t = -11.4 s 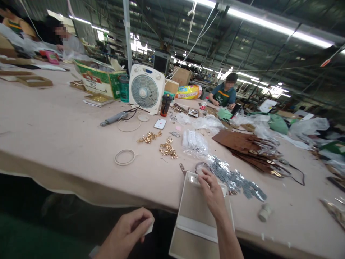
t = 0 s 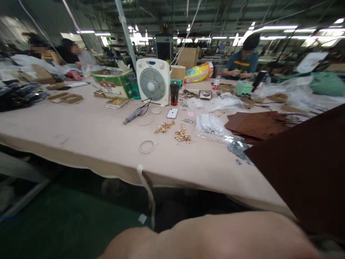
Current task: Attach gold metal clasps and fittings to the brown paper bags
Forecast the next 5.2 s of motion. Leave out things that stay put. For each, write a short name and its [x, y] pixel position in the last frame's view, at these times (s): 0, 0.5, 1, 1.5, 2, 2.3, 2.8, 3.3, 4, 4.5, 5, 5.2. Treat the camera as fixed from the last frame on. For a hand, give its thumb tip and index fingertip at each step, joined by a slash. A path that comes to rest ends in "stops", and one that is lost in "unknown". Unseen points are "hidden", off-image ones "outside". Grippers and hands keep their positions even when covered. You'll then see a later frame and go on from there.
brown bag panel with handle: hidden [279, 195] [213, 171] [206, 168] stops
thin roll of tape: [147, 146] [147, 146] [147, 146] [147, 146] [147, 146] [147, 146] [147, 146] [141, 149] [150, 152] [148, 152] [150, 153] [152, 152]
gold metal clasp: hidden hidden hidden hidden hidden [174, 138] [178, 149] [179, 152] stops

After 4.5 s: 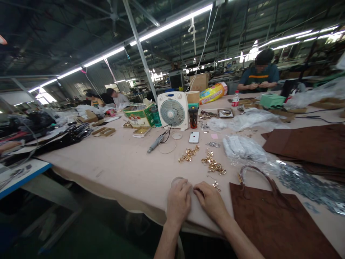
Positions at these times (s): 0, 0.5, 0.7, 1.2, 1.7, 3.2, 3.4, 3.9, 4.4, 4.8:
gold metal clasp: [216, 186] [216, 186] [216, 186] [216, 186] [237, 184] [246, 185] [245, 186] [246, 184] [243, 184] [250, 187]
left hand: [185, 194]/[192, 185] [192, 190]/[195, 193] [190, 188]/[193, 190] [197, 185]/[200, 176] [238, 186]/[239, 181] [248, 187]/[244, 181] [247, 185]/[243, 180] [245, 185]/[243, 179] [240, 188]/[242, 177] [253, 193]/[245, 175]
right hand: [197, 191]/[193, 192] [196, 191]/[195, 193] [192, 195]/[189, 198] [264, 179]/[264, 180] [273, 182]/[272, 181] [254, 186]/[249, 183] [250, 187]/[244, 181] [254, 186]/[247, 181] [249, 189]/[242, 186] [255, 188]/[250, 191]

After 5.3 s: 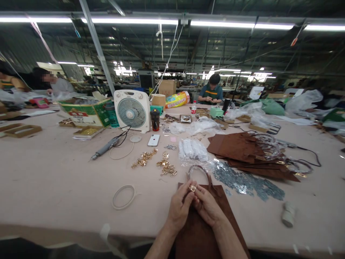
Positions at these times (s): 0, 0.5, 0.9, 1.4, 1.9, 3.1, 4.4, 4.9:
gold metal clasp: [192, 189] [187, 186] [188, 186] [189, 188] [193, 190] [209, 188] stops
left hand: [192, 193]/[192, 182] [188, 189]/[189, 183] [187, 188]/[189, 185] [190, 191]/[192, 186] [193, 192]/[196, 186] [193, 188]/[192, 184] [194, 190]/[197, 187] [194, 191]/[198, 188]
right hand: [193, 188]/[189, 186] [192, 188]/[190, 187] [193, 190]/[191, 191] [194, 188]/[190, 187] [198, 185]/[192, 185] [211, 192]/[210, 187] [213, 195]/[208, 188] [212, 195]/[206, 189]

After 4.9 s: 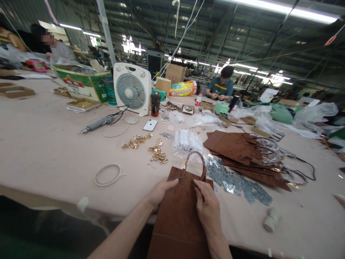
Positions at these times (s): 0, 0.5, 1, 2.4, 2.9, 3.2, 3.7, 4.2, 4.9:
brown bag panel with handle: [182, 212] [182, 213] [182, 215] [186, 198] [188, 204] [187, 197] [189, 201] [189, 214] [189, 214]
gold metal clasp: [194, 183] [193, 184] [192, 182] hidden hidden hidden hidden [182, 178] [178, 174]
left hand: [180, 182]/[185, 180] [181, 182]/[185, 180] [181, 182]/[186, 180] [179, 192]/[175, 172] [175, 178]/[174, 177] [170, 178]/[171, 171] [169, 179]/[172, 174] [167, 169]/[168, 165] [167, 169]/[172, 171]
right hand: [198, 189]/[193, 182] [197, 188]/[191, 181] [194, 188]/[190, 180] [191, 195]/[188, 184] [182, 171]/[180, 166] [163, 161]/[165, 163] [165, 157]/[165, 157] [185, 172]/[185, 166] [178, 179]/[177, 174]

